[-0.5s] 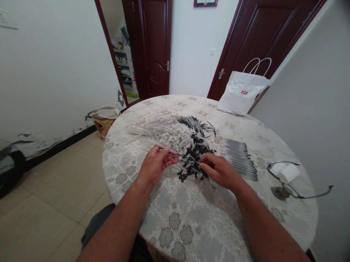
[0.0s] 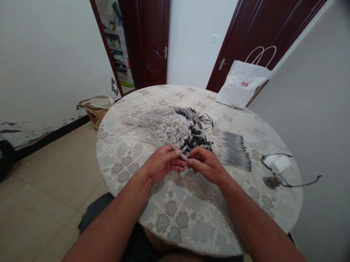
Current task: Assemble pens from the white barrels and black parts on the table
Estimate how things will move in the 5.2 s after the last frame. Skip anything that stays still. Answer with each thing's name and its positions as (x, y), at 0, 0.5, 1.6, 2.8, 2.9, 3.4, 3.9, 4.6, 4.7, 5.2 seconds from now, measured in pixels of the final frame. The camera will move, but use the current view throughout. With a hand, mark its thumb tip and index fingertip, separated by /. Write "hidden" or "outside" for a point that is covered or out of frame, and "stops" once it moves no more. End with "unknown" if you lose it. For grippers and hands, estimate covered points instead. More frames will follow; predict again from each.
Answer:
translucent white pen barrel: (176, 150) (163, 144) (171, 145) stops
small black pen tip: hidden (179, 167) (185, 151) (188, 152) (188, 152) (188, 151) (188, 152) hidden hidden hidden
left hand: (182, 152)/(180, 153) (168, 139)/(166, 142) (176, 146)/(173, 144) (180, 149)/(178, 148) (180, 149)/(178, 148) (180, 149)/(178, 148) (180, 149)/(177, 147) (181, 151)/(179, 150) stops
right hand: (188, 161)/(188, 160) (181, 171)/(180, 170) (186, 153)/(187, 151) (190, 152)/(188, 154) (189, 154)/(188, 152) (189, 154)/(188, 154) (189, 154)/(188, 153) (190, 154)/(188, 164) (190, 154)/(189, 165) (187, 155)/(186, 159)

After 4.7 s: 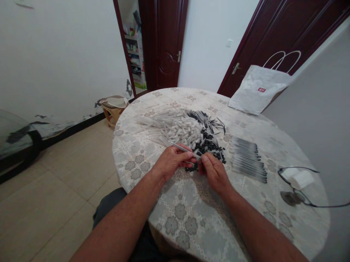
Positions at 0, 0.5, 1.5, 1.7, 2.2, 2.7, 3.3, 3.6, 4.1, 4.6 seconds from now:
translucent white pen barrel: (186, 151) (185, 150) (196, 148) (194, 148) (194, 148) (191, 151) (191, 150) (193, 150) (192, 151) (190, 148)
left hand: (195, 154)/(191, 152) (195, 155)/(192, 153) (164, 149)/(168, 144) (165, 150)/(168, 146) (163, 147)/(164, 146) (160, 133)/(154, 127) (163, 145)/(158, 132) (161, 147)/(162, 141) (158, 161)/(160, 158) (173, 138)/(172, 137)
right hand: (203, 157)/(200, 169) (200, 159)/(198, 162) (210, 154)/(210, 152) (209, 154)/(209, 152) (209, 154)/(209, 152) (207, 156)/(207, 154) (207, 156)/(207, 154) (207, 156)/(207, 154) (207, 156)/(206, 155) (207, 158)/(204, 152)

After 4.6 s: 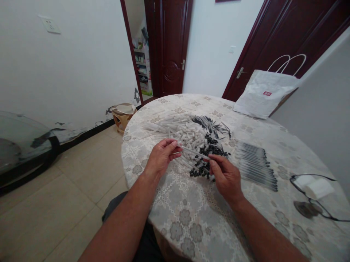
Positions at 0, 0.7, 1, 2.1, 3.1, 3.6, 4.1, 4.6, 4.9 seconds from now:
translucent white pen barrel: (194, 153) (195, 152) (198, 153) (197, 154) (194, 155) (190, 156) (187, 157) stops
left hand: (178, 143)/(176, 142) (180, 145)/(178, 145) (158, 138)/(156, 138) unknown
right hand: (212, 163)/(209, 157) (210, 162)/(207, 157) (211, 162)/(209, 157) (211, 162)/(208, 157) (208, 163)/(205, 159) (207, 164)/(203, 160) (200, 170)/(195, 162) (199, 170)/(194, 166) (199, 165)/(195, 167)

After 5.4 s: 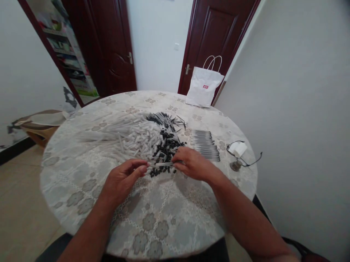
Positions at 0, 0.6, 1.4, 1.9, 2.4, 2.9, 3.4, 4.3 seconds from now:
translucent white pen barrel: (161, 164) (203, 152) (202, 158) hidden hidden hidden hidden hidden
translucent white pen barrel: hidden hidden (120, 175) (120, 167) (120, 159) (121, 151) (125, 150) (130, 151)
thin black ink refill: hidden hidden hidden hidden hidden (186, 140) (176, 147) (165, 154)
left hand: (145, 168)/(146, 165) (128, 157)/(128, 158) (111, 157)/(112, 155) (122, 170)/(115, 169) (112, 172)/(112, 170) (125, 147)/(123, 150) (127, 146)/(124, 149) (132, 150)/(128, 150)
right hand: (174, 165)/(173, 166) (210, 151)/(208, 151) (206, 152)/(205, 151) (200, 151)/(197, 149) (182, 156)/(184, 154) (194, 147)/(192, 145) (182, 147)/(183, 146) (177, 154)/(176, 153)

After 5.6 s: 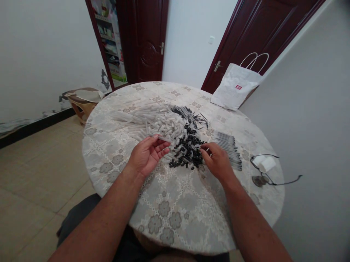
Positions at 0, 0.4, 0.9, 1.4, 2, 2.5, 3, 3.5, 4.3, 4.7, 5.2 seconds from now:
translucent white pen barrel: (162, 140) (160, 138) (161, 140) (169, 145) (172, 146) (172, 147) stops
small black pen tip: hidden hidden (195, 153) (191, 152) (186, 152) (186, 152) (188, 153) (188, 152) (188, 153) hidden hidden
left hand: (159, 137)/(159, 137) (159, 136)/(158, 139) (161, 137)/(160, 139) (170, 142)/(169, 144) (172, 144)/(170, 144) (175, 146)/(172, 145) (176, 146)/(172, 146) (175, 146)/(172, 146) (176, 148)/(173, 147) (178, 149)/(174, 149) (177, 149)/(174, 150)
right hand: (201, 150)/(200, 149) (196, 159)/(195, 154) (197, 157)/(194, 155) (194, 153)/(192, 154) (187, 156)/(187, 154) (187, 156)/(188, 153) (189, 156)/(189, 152) (189, 156)/(189, 153) (188, 158)/(189, 154) (192, 156)/(188, 164) (191, 157)/(189, 164)

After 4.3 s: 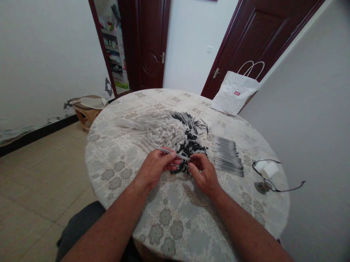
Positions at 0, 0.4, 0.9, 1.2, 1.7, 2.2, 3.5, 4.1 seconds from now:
translucent white pen barrel: (174, 154) (176, 155) (175, 155) (175, 154) (176, 155) (176, 156) (190, 147) (186, 148)
left hand: (178, 154)/(174, 153) (179, 155)/(176, 155) (178, 155)/(176, 156) (178, 155)/(176, 155) (179, 155)/(176, 155) (180, 154)/(177, 157) (167, 170)/(170, 167) (162, 148)/(164, 147)
right hand: (190, 165)/(190, 160) (193, 162)/(190, 171) (193, 163)/(190, 170) (191, 164)/(190, 166) (192, 163)/(191, 168) (190, 164)/(191, 168) (205, 156)/(205, 153) (202, 158)/(201, 155)

